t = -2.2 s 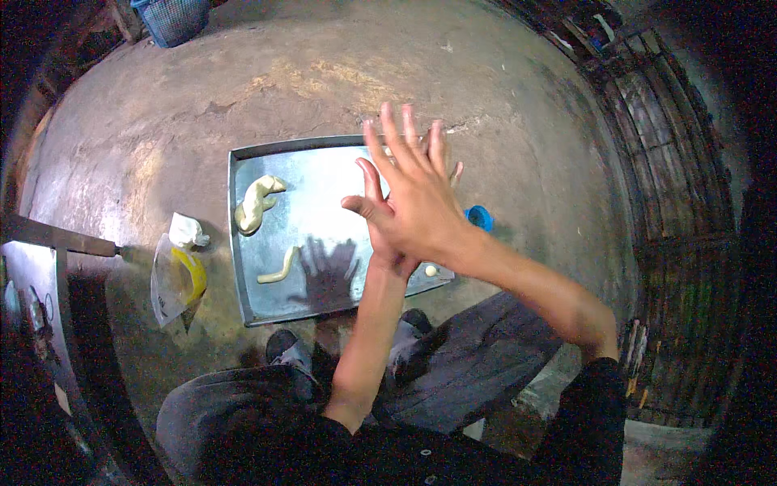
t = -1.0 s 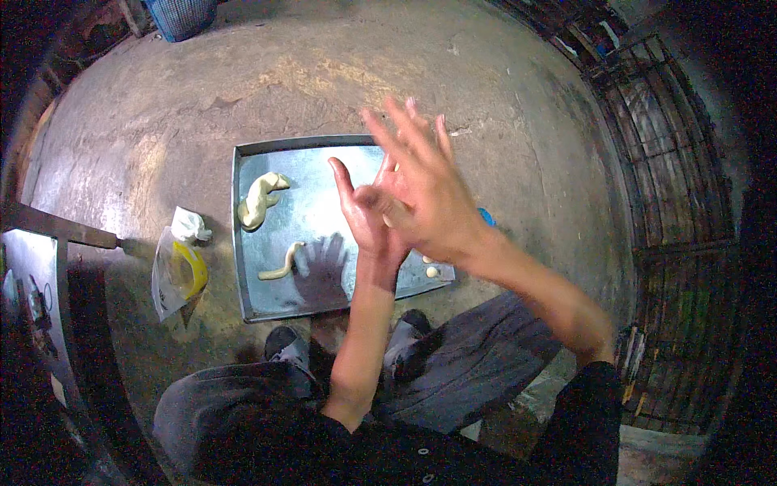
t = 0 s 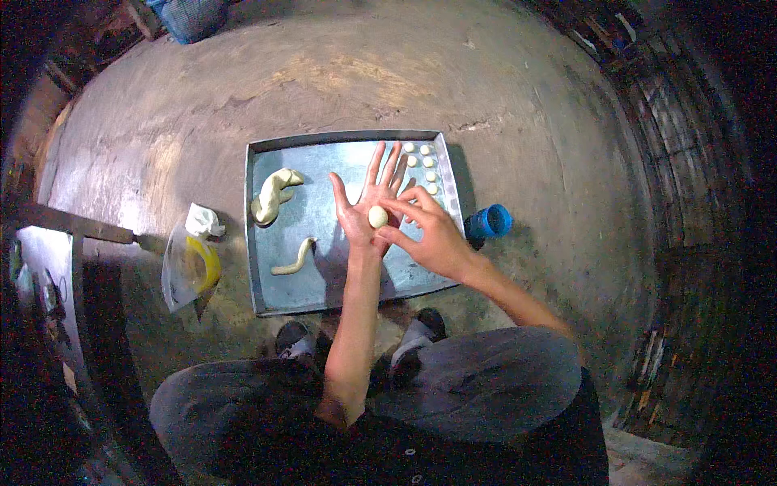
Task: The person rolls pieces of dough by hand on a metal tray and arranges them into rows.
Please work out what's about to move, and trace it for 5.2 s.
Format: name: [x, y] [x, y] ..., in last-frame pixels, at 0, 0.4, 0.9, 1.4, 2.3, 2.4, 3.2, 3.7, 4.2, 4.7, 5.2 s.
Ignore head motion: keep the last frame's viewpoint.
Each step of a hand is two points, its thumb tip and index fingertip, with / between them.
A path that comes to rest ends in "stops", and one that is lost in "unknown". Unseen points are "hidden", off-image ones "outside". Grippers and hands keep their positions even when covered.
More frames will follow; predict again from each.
small pale dough ball: [378, 216] [398, 241] [396, 237] [393, 238] [389, 241] [389, 240] [388, 236] [387, 233] [395, 240] [397, 246] [405, 227]
left hand: [323, 177]/[382, 145] [349, 204]/[391, 192] unknown
right hand: [383, 236]/[384, 202] [375, 260]/[384, 238] [371, 261]/[381, 235] [369, 261]/[378, 233] [370, 265]/[376, 236] [369, 265]/[378, 237] [388, 253]/[384, 232] [385, 256]/[394, 224] [389, 256]/[386, 239] [382, 262]/[379, 252] [391, 236]/[386, 233]

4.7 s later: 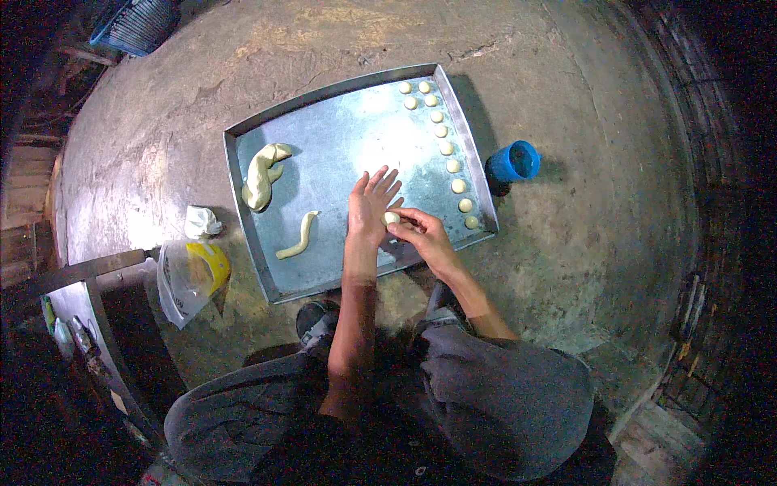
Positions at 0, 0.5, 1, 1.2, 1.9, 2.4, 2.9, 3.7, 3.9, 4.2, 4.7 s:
small pale dough ball: [391, 219] [401, 190] [415, 157] [420, 144] [437, 103] [437, 103] [437, 103] [412, 137] [409, 150] [426, 169] hidden
left hand: [364, 171]/[385, 166] [347, 169]/[359, 163] [357, 173]/[368, 171] [364, 175]/[374, 174] [394, 133]/[391, 119] [401, 129]/[396, 120] [401, 131]/[394, 114] [399, 157]/[394, 145] [394, 167]/[392, 152] [389, 156]/[389, 139] [398, 173]/[423, 154]
right hand: [390, 227]/[387, 214] [399, 194]/[395, 190] [409, 123]/[413, 107] [409, 120]/[414, 105] [419, 136]/[431, 121] [406, 139]/[418, 119] [410, 136]/[419, 118] [408, 151]/[408, 149] [407, 155]/[397, 156] [414, 154]/[399, 158] [381, 188]/[398, 155]

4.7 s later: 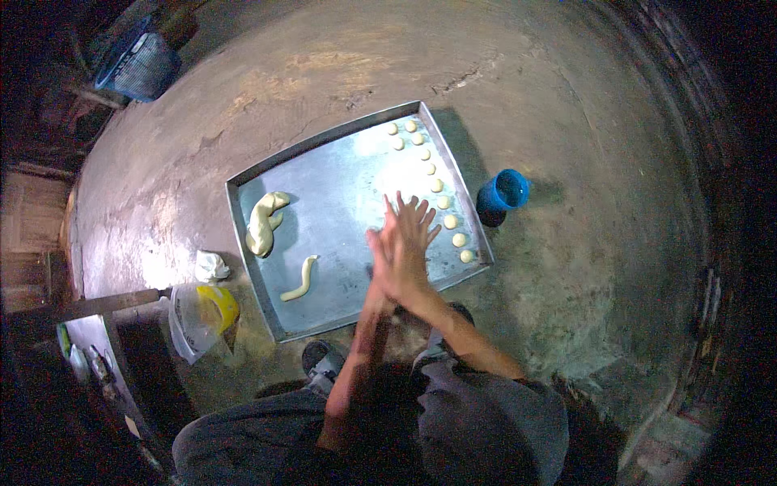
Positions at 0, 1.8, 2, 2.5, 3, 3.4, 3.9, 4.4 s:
left hand: [386, 216]/[411, 194] [355, 219]/[385, 198] [399, 220]/[423, 207] [403, 220]/[429, 207] [409, 214]/[433, 203] [408, 218]/[430, 205] [373, 214]/[402, 199] [408, 221]/[434, 214]
right hand: [370, 231]/[385, 197] [375, 275]/[375, 228] [405, 223]/[417, 183] [412, 227]/[416, 185] [399, 260]/[395, 209] [413, 243]/[411, 196] [390, 266]/[391, 222] [418, 238]/[429, 201]

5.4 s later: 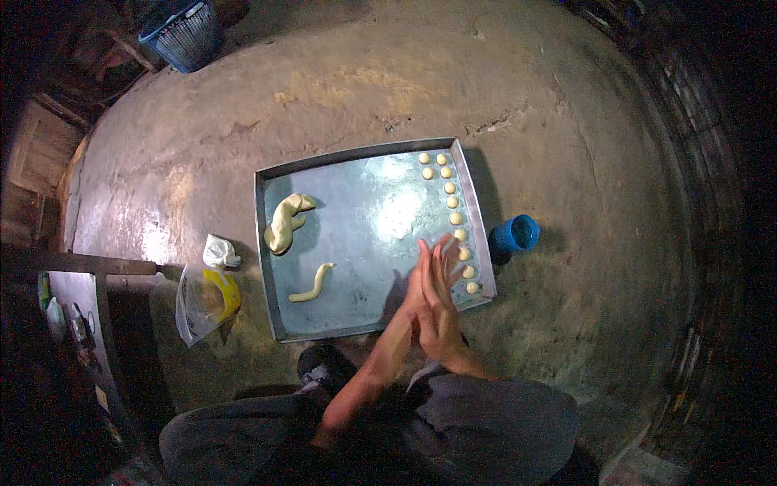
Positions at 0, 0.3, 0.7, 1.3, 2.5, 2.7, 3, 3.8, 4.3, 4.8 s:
left hand: [419, 242]/[442, 233] [452, 253]/[468, 249] [444, 252]/[456, 246] [428, 249]/[454, 240] [410, 237]/[442, 228] [417, 247]/[447, 239] [439, 241]/[461, 238] [421, 251]/[451, 239] [416, 247]/[449, 240] [421, 250]/[453, 246]
right hand: [425, 296]/[436, 251] [460, 265]/[469, 235] [456, 273]/[454, 241] [444, 273]/[446, 235] [421, 279]/[435, 243] [404, 269]/[425, 227] [441, 248]/[454, 219] [418, 260]/[436, 226] [409, 286]/[432, 250] [412, 265]/[452, 230]

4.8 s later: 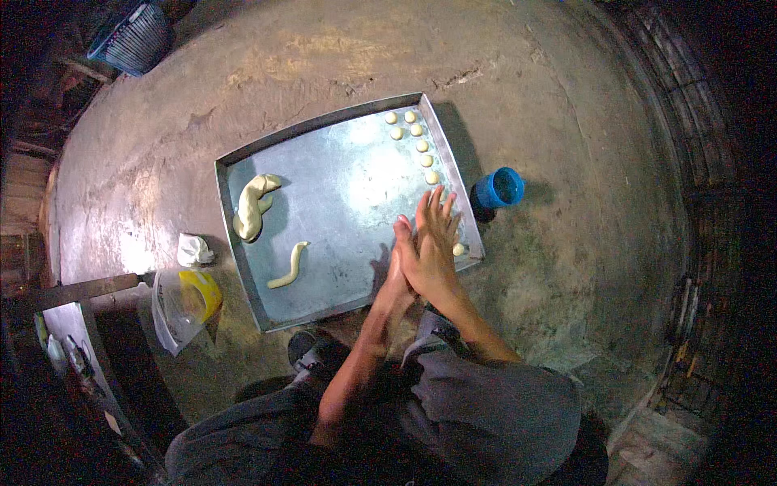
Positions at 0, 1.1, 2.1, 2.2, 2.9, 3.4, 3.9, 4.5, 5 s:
left hand: [392, 218]/[428, 209] [375, 218]/[426, 201] [381, 213]/[430, 203] [391, 216]/[439, 205] [366, 220]/[415, 199] [375, 218]/[427, 203] [369, 214]/[420, 201] unknown
right hand: [384, 235]/[423, 193] [377, 233]/[415, 185] [391, 247]/[414, 203] [373, 251]/[399, 198] [378, 241]/[405, 199] [350, 268]/[375, 208] [372, 271]/[390, 219] [371, 251]/[406, 199] [372, 283]/[401, 227]

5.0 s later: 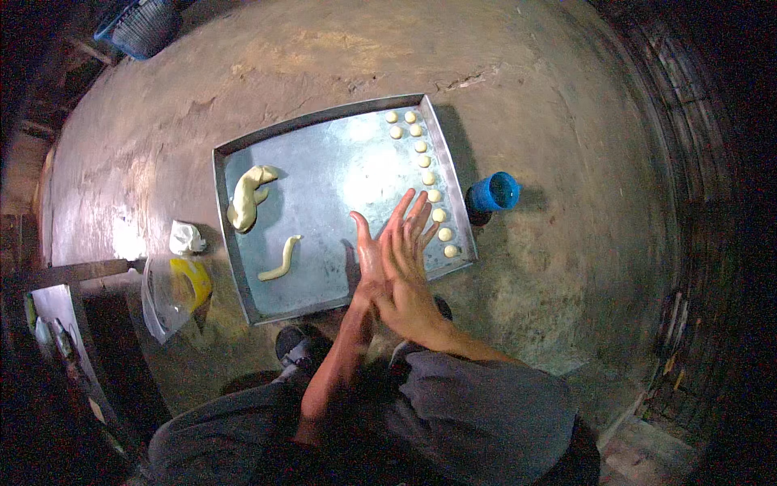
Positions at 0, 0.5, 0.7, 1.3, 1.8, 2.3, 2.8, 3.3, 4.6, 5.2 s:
right hand: [359, 280]/[390, 223] [373, 253]/[407, 205] [353, 252]/[376, 203] [374, 236]/[407, 196] [342, 249]/[371, 200] [342, 272]/[367, 212] [363, 244]/[394, 196] [342, 255]/[371, 201] [340, 289]/[371, 219] [357, 236]/[397, 185]

